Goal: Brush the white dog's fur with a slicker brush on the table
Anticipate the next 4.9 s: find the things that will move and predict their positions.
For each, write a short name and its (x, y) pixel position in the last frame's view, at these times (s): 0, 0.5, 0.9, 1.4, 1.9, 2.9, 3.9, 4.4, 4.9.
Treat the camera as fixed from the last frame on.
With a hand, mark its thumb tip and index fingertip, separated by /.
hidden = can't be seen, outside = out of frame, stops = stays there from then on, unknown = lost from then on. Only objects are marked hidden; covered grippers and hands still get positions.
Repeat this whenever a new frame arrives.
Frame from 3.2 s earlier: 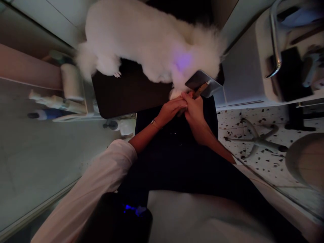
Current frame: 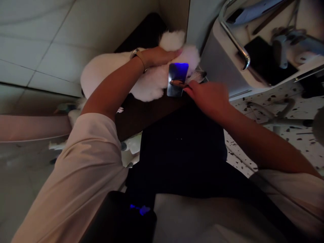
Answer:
slicker brush with wooden handle: (178, 82) (172, 104) (177, 86) (202, 91) (247, 88) (211, 105) (179, 113) (167, 109) (174, 109)
left hand: (182, 51)/(165, 57) (184, 55)/(184, 51) (186, 42)/(180, 60) (167, 84)/(176, 53) (172, 76)/(171, 66) (174, 81)/(186, 67) unknown
right hand: (186, 90)/(192, 87) (182, 111)/(187, 108) (185, 96)/(190, 94) (209, 104)/(214, 100) (248, 107)/(248, 103) (209, 110)/(204, 116) (186, 124)/(192, 131) (173, 114)/(176, 122) (180, 118)/(184, 121)

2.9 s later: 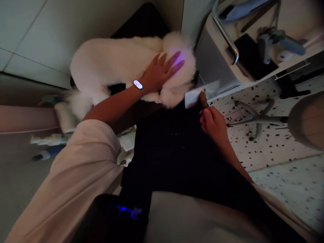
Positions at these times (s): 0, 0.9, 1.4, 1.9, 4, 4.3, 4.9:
slicker brush with wooden handle: (203, 97) (172, 105) (161, 101) (168, 102) (229, 94) (170, 69) (213, 101)
right hand: (201, 102)/(196, 109) (179, 116)/(185, 123) (167, 107)/(170, 115) (174, 111)/(177, 114) (235, 101)/(239, 99) (183, 73)/(177, 65) (221, 99)/(209, 99)

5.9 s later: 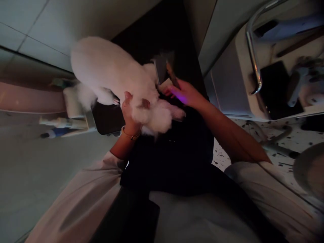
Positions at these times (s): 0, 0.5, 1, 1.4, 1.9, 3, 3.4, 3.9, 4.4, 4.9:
slicker brush with wooden handle: (168, 70) (144, 101) (141, 109) (147, 100) (133, 93) (145, 94) (133, 118) (139, 126) (154, 165) (132, 118)
white fluffy dog: (122, 76) (112, 79) (111, 80) (116, 90) (116, 83) (118, 83) (122, 86) (123, 90) (123, 92) (126, 97)
left hand: (115, 85)/(131, 108) (85, 115)/(106, 126) (82, 121)/(97, 128) (104, 114)/(107, 124) (92, 115)/(95, 124) (104, 125)/(110, 132) (118, 126)/(120, 131) (130, 119)/(134, 120) (130, 118)/(131, 121) (131, 123)/(132, 126)
right hand: (165, 89)/(166, 92) (139, 111)/(143, 114) (137, 121)/(145, 121) (153, 109)/(161, 106) (141, 96)/(147, 90) (151, 109)/(158, 106) (132, 119)/(138, 128) (143, 131)/(147, 137) (159, 163)/(168, 162) (136, 121)/(142, 127)

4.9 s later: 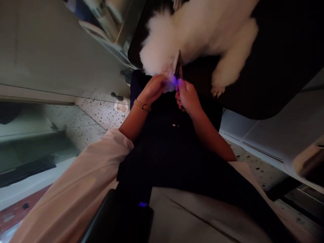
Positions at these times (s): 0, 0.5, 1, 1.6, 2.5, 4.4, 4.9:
slicker brush with wooden handle: (178, 70) (171, 112) (176, 79) (163, 130) (231, 83) hidden hidden
white fluffy dog: (205, 30) (210, 30) (211, 20) (212, 22) (211, 22) (204, 24) (207, 16)
left hand: (169, 74)/(171, 77) (166, 71)/(175, 72) (169, 70)/(176, 75) (180, 72)/(180, 76) (169, 76)/(181, 75) (156, 54)/(155, 65) (169, 88)/(179, 66)
right hand: (178, 77)/(177, 89) (165, 119)/(172, 127) (177, 89)/(181, 96) (170, 136)/(176, 142) (223, 91)/(213, 101) unknown

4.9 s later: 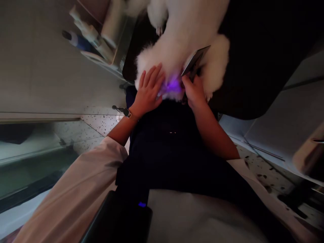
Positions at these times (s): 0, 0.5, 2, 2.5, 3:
slicker brush with wooden handle: hidden (217, 68) (190, 95) (192, 88) (232, 81)
left hand: (161, 97)/(167, 78) (171, 80)/(175, 79) (161, 73)/(164, 72) (167, 80)/(166, 81) (146, 48)/(146, 45)

